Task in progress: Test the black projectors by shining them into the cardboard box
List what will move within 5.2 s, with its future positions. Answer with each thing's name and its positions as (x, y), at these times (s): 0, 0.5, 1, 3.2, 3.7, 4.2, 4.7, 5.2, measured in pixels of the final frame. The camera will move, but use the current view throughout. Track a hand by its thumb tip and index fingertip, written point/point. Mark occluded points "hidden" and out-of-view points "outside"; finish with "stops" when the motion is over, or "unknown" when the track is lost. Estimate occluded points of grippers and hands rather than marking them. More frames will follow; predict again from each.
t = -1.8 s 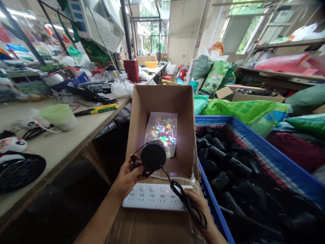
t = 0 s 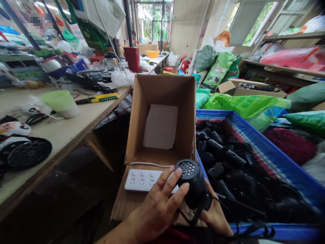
black projector with bracket and cord: (191, 182) (201, 190) (194, 188) hidden hidden hidden hidden hidden
black projector with bracket and cord: hidden hidden hidden (247, 160) (234, 180) (222, 166) (223, 165) (175, 126)
left hand: (177, 205)/(191, 188) (190, 182)/(184, 161) (205, 232)/(197, 177) unknown

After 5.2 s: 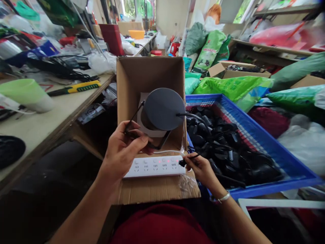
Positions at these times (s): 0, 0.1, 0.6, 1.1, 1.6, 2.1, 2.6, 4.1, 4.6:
black projector with bracket and cord: (162, 110) (159, 114) (142, 123) (144, 126) (146, 126) (143, 132) (144, 137) (158, 143) (174, 155)
left hand: (148, 138)/(139, 130) (143, 139)/(134, 131) (135, 141)/(127, 135) (137, 141)/(130, 134) (139, 138)/(135, 132) (138, 140)/(135, 136) (135, 146)/(131, 136) (151, 157)/(152, 152) (165, 173)/(165, 156)
right hand: (186, 159)/(184, 160) (179, 159)/(178, 161) (174, 159)/(173, 163) (178, 159)/(173, 160) (176, 163)/(171, 167) (172, 164)/(171, 163) (173, 164)/(170, 164) (176, 159)/(173, 154) unknown

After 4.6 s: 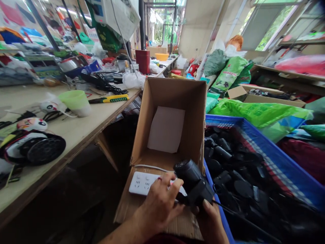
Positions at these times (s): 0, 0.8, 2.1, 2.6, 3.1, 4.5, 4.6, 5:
black projector with bracket and cord: (193, 182) (193, 193) (201, 205) (198, 206) (199, 194) outside hidden hidden
black projector with bracket and cord: (242, 192) (242, 192) (242, 192) (242, 192) (242, 192) (242, 192) (242, 192) (248, 194)
left hand: (180, 201)/(184, 181) (187, 185)/(183, 163) (184, 209)/(192, 178) (183, 186)/(181, 176) outside/(193, 178) (202, 203)/(198, 186) (204, 204)/(200, 188) (194, 197)/(193, 186)

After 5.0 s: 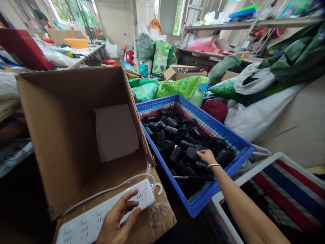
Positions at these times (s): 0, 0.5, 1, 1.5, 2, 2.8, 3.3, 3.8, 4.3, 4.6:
black projector with bracket and cord: (192, 155) (184, 160) (159, 176) (144, 175) (138, 159) (81, 160) (84, 190) (92, 197) (86, 201) (89, 201)
left hand: (136, 207)/(137, 192) (170, 204)/(157, 165) (151, 199)/(141, 172) (127, 202)/(125, 187) (91, 216)/(96, 191) (20, 226)/(19, 203) (17, 243)/(13, 215) outside/(23, 220) outside/(7, 229) outside/(8, 231)

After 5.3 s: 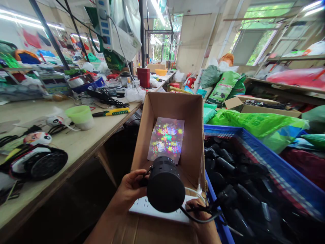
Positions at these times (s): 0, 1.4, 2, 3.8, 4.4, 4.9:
black projector with bracket and cord: (166, 185) (175, 191) (204, 210) (217, 228) outside hidden
left hand: (148, 190)/(145, 172) (156, 194)/(154, 177) (187, 219)/(192, 201) outside/(206, 210) outside (212, 234)/(207, 220)

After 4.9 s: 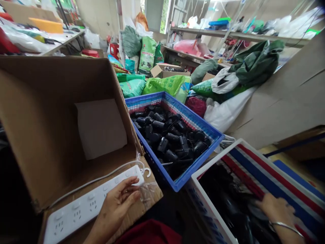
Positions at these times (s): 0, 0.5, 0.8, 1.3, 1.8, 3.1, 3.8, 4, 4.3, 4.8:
black projector with bracket and cord: (185, 154) (181, 148) (167, 144) hidden (86, 205) (22, 189) (43, 183) (45, 185) (44, 189) (40, 193)
left hand: (139, 189)/(138, 179) (132, 187)/(132, 179) (145, 183)/(142, 168) (136, 197)/(135, 168) (124, 194)/(122, 179) (51, 204)/(46, 192) (54, 199)/(55, 183) (57, 200)/(59, 184) (58, 201)/(58, 187) (55, 207)/(53, 192)
right hand: (249, 192)/(256, 191) (184, 142)/(184, 143) (206, 127)/(202, 139) (151, 193)/(154, 153) (135, 192)/(141, 161) (128, 178)/(122, 180) (129, 180)/(125, 179) (130, 179)/(126, 179) stops

